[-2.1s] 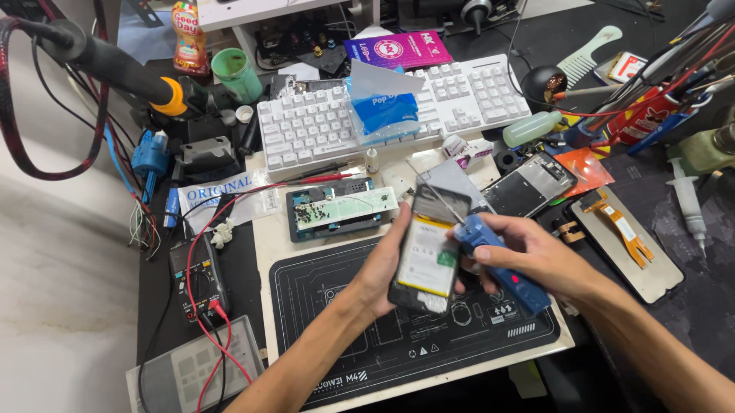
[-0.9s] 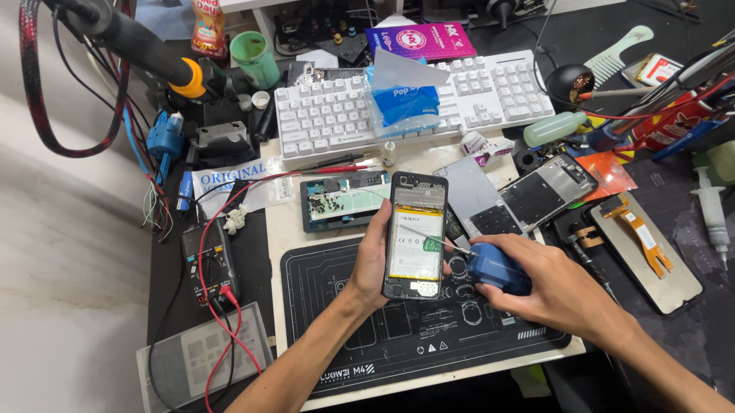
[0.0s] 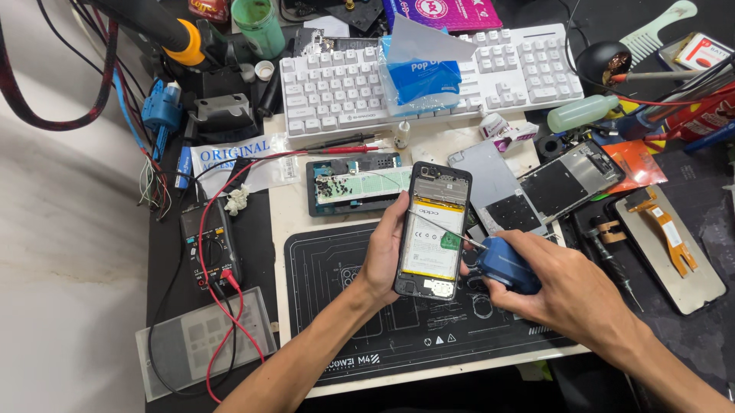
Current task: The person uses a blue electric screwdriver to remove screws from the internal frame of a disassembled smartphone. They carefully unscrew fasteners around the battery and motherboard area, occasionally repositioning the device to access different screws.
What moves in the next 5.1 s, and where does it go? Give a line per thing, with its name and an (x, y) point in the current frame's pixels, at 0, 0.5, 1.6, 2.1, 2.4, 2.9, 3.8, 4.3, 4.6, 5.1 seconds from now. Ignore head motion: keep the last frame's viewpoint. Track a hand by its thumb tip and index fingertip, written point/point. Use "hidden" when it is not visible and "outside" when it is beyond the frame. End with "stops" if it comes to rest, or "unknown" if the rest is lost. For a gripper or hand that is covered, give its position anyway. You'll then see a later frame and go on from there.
black smartphone frame with exposed battery: (433, 232) (432, 231) (429, 227) (419, 224) (416, 224) (409, 226) (396, 219) (398, 220) (412, 216) (431, 227)
blue electric screwdriver: (506, 264) (505, 264) (495, 275) (494, 282) (493, 283) (490, 285) (475, 297) (471, 289) (472, 288) (481, 273)
left hand: (403, 195)/(461, 210) (401, 195)/(459, 209) (391, 187)/(448, 201) (385, 184)/(444, 199) (383, 184)/(443, 198) (376, 186)/(435, 195) (357, 188)/(417, 187) (362, 192)/(420, 191) (365, 191)/(423, 190) (379, 195)/(435, 192)
right hand: (484, 288)/(496, 234) (483, 288)/(495, 239) (476, 299)/(482, 244) (473, 306)/(476, 252) (471, 309)/(475, 253) (468, 308)/(473, 256) (458, 318)/(463, 265) (454, 310)/(457, 264) (455, 308)/(462, 267) (462, 294)/(468, 254)

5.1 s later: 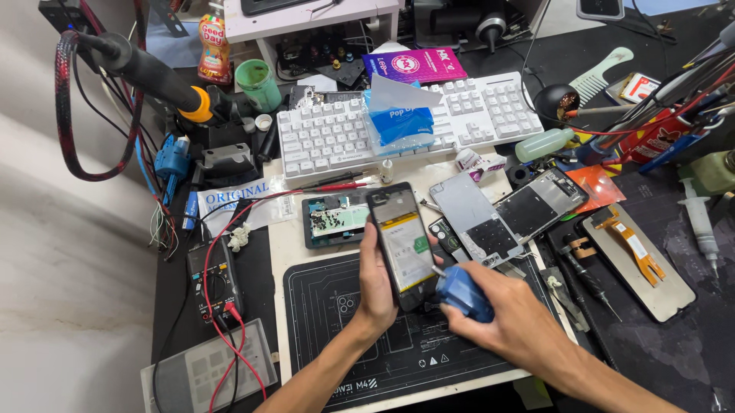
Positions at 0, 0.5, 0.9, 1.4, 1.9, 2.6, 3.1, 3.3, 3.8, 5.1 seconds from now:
black smartphone frame with exposed battery: (403, 247) (449, 283) (495, 294) stops
blue electric screwdriver: (465, 294) (498, 299) (517, 300) (521, 300) (525, 303) (533, 303) (535, 301) (535, 303) (533, 300) (544, 300)
left hand: (366, 226)/(419, 221) (449, 292)/(449, 229) (434, 253)/(436, 229) (409, 235)/(412, 235) (367, 207)/(368, 208) (421, 246)/(423, 245) (412, 244)/(413, 240) (409, 243)/(408, 238) (410, 244)/(409, 239) (405, 237)/(406, 247)
right hand: (449, 314)/(452, 277) (487, 286)/(447, 273) (491, 288)/(459, 285) (488, 291)/(462, 289) (488, 294)/(467, 285) (494, 298)/(474, 288) (497, 300)/(476, 284) (493, 297)/(475, 280) (495, 296)/(476, 286) (517, 302)/(484, 284)

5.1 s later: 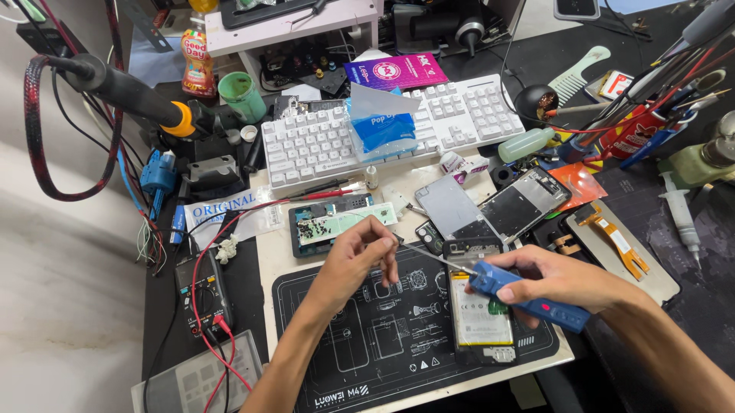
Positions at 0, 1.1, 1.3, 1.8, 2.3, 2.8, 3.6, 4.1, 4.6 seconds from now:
black smartphone frame with exposed battery: (480, 301) (415, 258) (378, 235) (373, 231) (374, 230) (380, 229) (370, 227) (363, 227) (361, 224)
blue electric screwdriver: (528, 296) (491, 278) (480, 273) (469, 298) (470, 304) (467, 306) (466, 307) (470, 301) (470, 296)
left hand: (389, 240)/(391, 249) (396, 225)/(449, 235) (365, 214)/(416, 213) (360, 214)/(412, 212) (356, 212)/(410, 211) (352, 212)/(404, 209) (348, 212)/(401, 207) (344, 209)/(397, 204) (342, 208)/(393, 202)
right hand: (501, 299)/(470, 283) (473, 273)/(448, 259) (462, 298)/(458, 254) (452, 323)/(458, 271) (455, 329)/(456, 278) (453, 330)/(452, 279) (448, 333)/(447, 280) (453, 330)/(451, 277) (458, 321)/(453, 269)

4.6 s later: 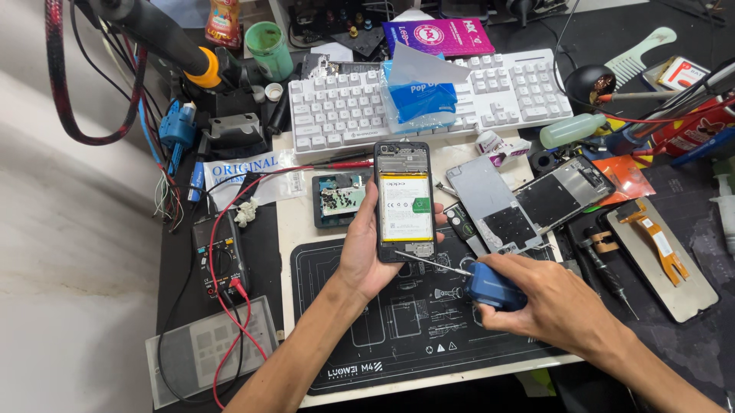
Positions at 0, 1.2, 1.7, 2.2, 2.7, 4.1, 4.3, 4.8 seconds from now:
black smartphone frame with exposed battery: (404, 201) (405, 205) (409, 204) (428, 220) (432, 217) (455, 246) stops
blue electric screwdriver: (495, 287) (487, 293) (506, 284) (520, 277) (524, 274) (507, 274) stops
left hand: (369, 182)/(423, 181) (369, 186)/(424, 188) (372, 183)/(429, 186) (396, 206)/(443, 199) (395, 201)/(429, 186) (403, 202)/(456, 206) (400, 201)/(457, 209) (400, 200)/(459, 211)
right hand: (480, 311)/(479, 257) (476, 319)/(471, 268) (492, 311)/(482, 257) (497, 303)/(487, 249) (499, 303)/(490, 244) (488, 296)/(492, 241) stops

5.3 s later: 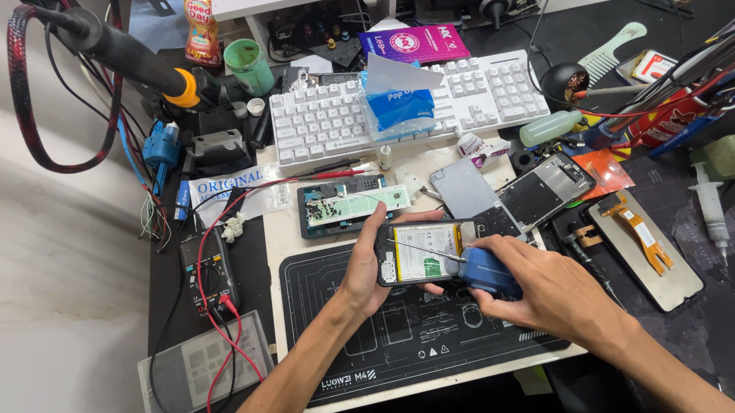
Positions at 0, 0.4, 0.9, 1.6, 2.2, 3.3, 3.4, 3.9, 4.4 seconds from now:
blue electric screwdriver: (490, 273) (489, 273) (488, 274) (490, 270) (483, 277) (483, 269) (484, 269) (478, 279) (477, 283)
left hand: (379, 204)/(442, 214) (378, 204)/(441, 214) (378, 203)/(442, 215) (374, 202)/(443, 218) (376, 204)/(446, 228) (378, 203)/(448, 229) (378, 203)/(448, 230) (370, 200)/(442, 224) (372, 201)/(438, 220)
right hand: (472, 297)/(473, 241) (472, 297)/(473, 241) (471, 298)/(471, 243) (472, 296)/(482, 243) (465, 304)/(467, 244) (467, 293)/(475, 238) (468, 295)/(473, 238) (462, 306)/(467, 252) (461, 308)/(464, 256)

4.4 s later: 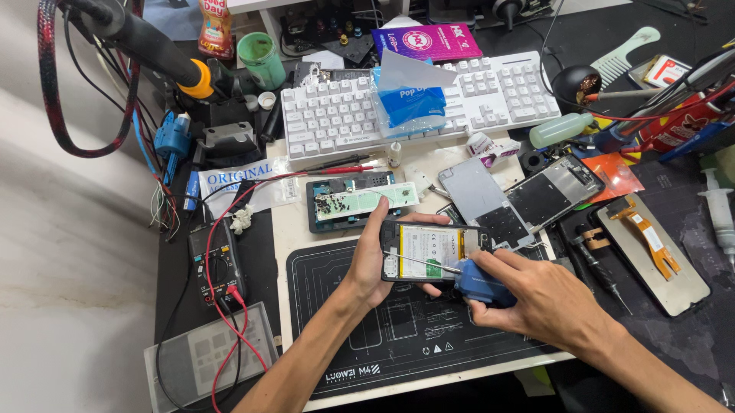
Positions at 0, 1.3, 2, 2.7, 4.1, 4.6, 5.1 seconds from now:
black smartphone frame with exposed battery: (440, 252) (436, 248) (434, 249) (436, 252) (444, 261) (453, 271) (475, 281)
blue electric screwdriver: (485, 283) (483, 292) (483, 290) (486, 288) (492, 275) (525, 291) (536, 296)
left hand: (383, 197)/(447, 220) (376, 195)/(444, 216) (373, 195)/(441, 217) (378, 197)/(448, 220) (380, 199)/(453, 227) (429, 266)/(462, 222) (441, 253)/(440, 219)
right hand: (468, 308)/(473, 256) (471, 318)/(467, 263) (471, 315)/(468, 261) (469, 311)/(476, 261) (471, 300)/(480, 245) (501, 279)/(471, 243) (498, 275)/(477, 256)

